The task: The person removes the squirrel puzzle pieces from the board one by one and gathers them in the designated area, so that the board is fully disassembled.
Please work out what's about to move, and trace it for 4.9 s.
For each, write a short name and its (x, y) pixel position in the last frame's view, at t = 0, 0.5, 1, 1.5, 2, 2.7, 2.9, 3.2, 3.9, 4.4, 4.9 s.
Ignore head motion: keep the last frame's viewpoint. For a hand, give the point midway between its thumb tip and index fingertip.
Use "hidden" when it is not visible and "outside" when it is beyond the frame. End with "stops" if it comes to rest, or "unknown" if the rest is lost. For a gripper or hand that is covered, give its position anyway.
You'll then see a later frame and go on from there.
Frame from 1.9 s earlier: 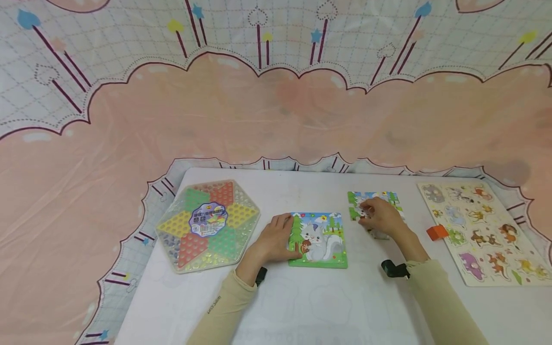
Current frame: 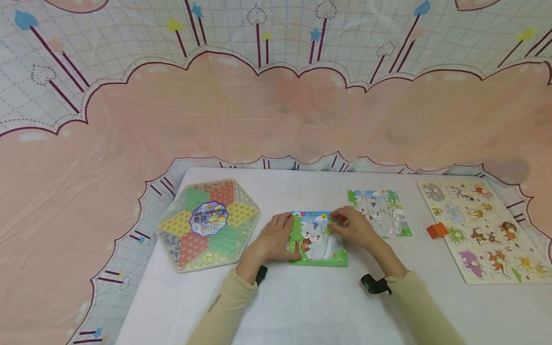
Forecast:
green corner puzzle piece with brown acorn: (299, 255) (299, 255) (299, 255) (299, 254) (300, 251) (312, 242) (317, 238) (325, 236) (341, 229) (352, 228) (360, 228)
right hand: (323, 222) (302, 245) (296, 251) (297, 251) (297, 250) (309, 242) (312, 240) (319, 237) (336, 230) (348, 228) (355, 229)

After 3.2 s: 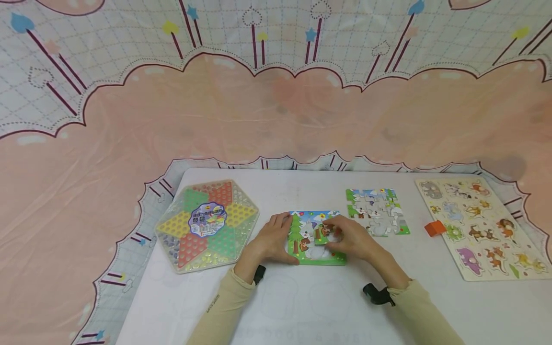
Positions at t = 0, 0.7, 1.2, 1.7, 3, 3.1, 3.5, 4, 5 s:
green corner puzzle piece with brown acorn: (323, 235) (340, 228) (350, 227) (358, 227) stops
right hand: (318, 236) (334, 229) (347, 227) (353, 228) stops

